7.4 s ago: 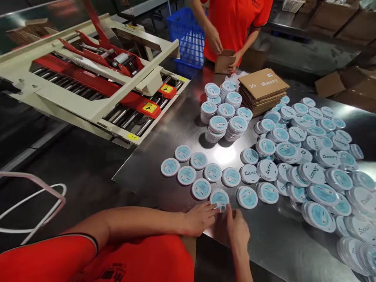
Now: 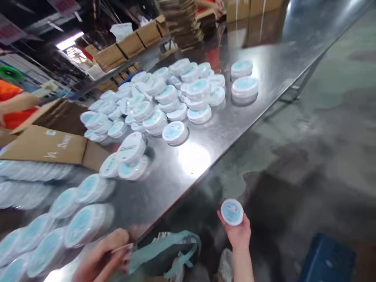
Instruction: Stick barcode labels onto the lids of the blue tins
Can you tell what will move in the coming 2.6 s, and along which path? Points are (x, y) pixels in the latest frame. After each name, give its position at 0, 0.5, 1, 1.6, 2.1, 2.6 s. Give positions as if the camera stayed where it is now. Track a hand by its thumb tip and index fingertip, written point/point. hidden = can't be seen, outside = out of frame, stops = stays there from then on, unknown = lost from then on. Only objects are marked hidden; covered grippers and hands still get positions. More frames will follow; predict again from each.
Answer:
round blue tin: (232, 211) (161, 224) (72, 226) (93, 206) (94, 206) (108, 205)
round blue tin: hidden (112, 167) (112, 167) (100, 168) (97, 172) (88, 173)
round blue tin: hidden hidden (79, 180) (79, 180) (79, 180) (82, 166)
right hand: (245, 210)/(232, 205) (128, 221)/(139, 215) outside/(33, 273) (80, 182)/(87, 168) (72, 172)/(90, 165) (95, 173)/(104, 164)

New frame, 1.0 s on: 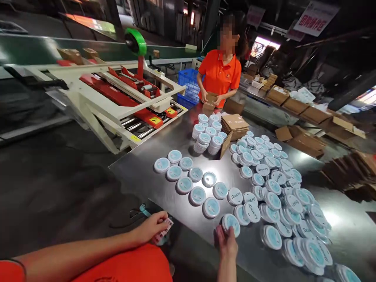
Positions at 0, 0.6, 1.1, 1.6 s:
barcode label sheet: (165, 228) (175, 210) hidden hidden
round blue tin: (231, 225) (228, 212) (228, 213) (227, 216)
round blue tin: (241, 215) (241, 215) (241, 215) (253, 214)
left hand: (174, 223)/(164, 224) (182, 206)/(174, 212) (228, 234)/(231, 228) (226, 237)/(230, 229)
right hand: (230, 220)/(219, 226) (232, 196)/(234, 186) (236, 191)/(235, 185) (246, 212)/(244, 204)

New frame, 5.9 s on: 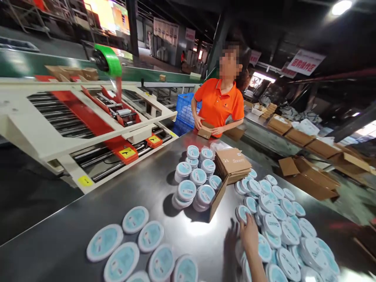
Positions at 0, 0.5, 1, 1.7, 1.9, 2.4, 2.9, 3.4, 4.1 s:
small barcode label: hidden hidden hidden hidden (113, 257) (132, 229) (132, 230) (132, 227) (132, 224)

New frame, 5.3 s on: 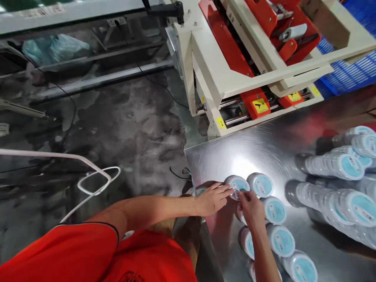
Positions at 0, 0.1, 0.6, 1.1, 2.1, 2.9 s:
small barcode label: hidden hidden hidden (235, 224) (251, 216) (248, 215)
left hand: (225, 202)/(222, 205) (225, 202)/(223, 205) (225, 201)/(226, 205) (237, 230)/(228, 222) (241, 234)/(236, 233) (241, 230)/(238, 229)
right hand: (238, 190)/(239, 196) (238, 190)/(239, 196) (240, 191)/(243, 195) (237, 224)/(232, 227) (255, 218)/(254, 222) unknown

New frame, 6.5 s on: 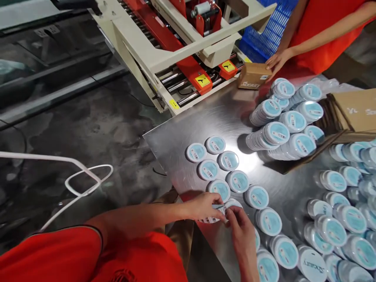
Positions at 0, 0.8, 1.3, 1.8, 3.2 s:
barcode label sheet: (211, 217) (200, 212) (199, 212) hidden hidden
small barcode label: (225, 211) (235, 184) stops
small barcode label: hidden hidden hidden (217, 204) (217, 194)
left hand: (224, 218)/(222, 210) (231, 195)/(231, 194) (231, 194)/(233, 199) unknown
right hand: (228, 209)/(225, 215) (239, 184)/(241, 189) unknown

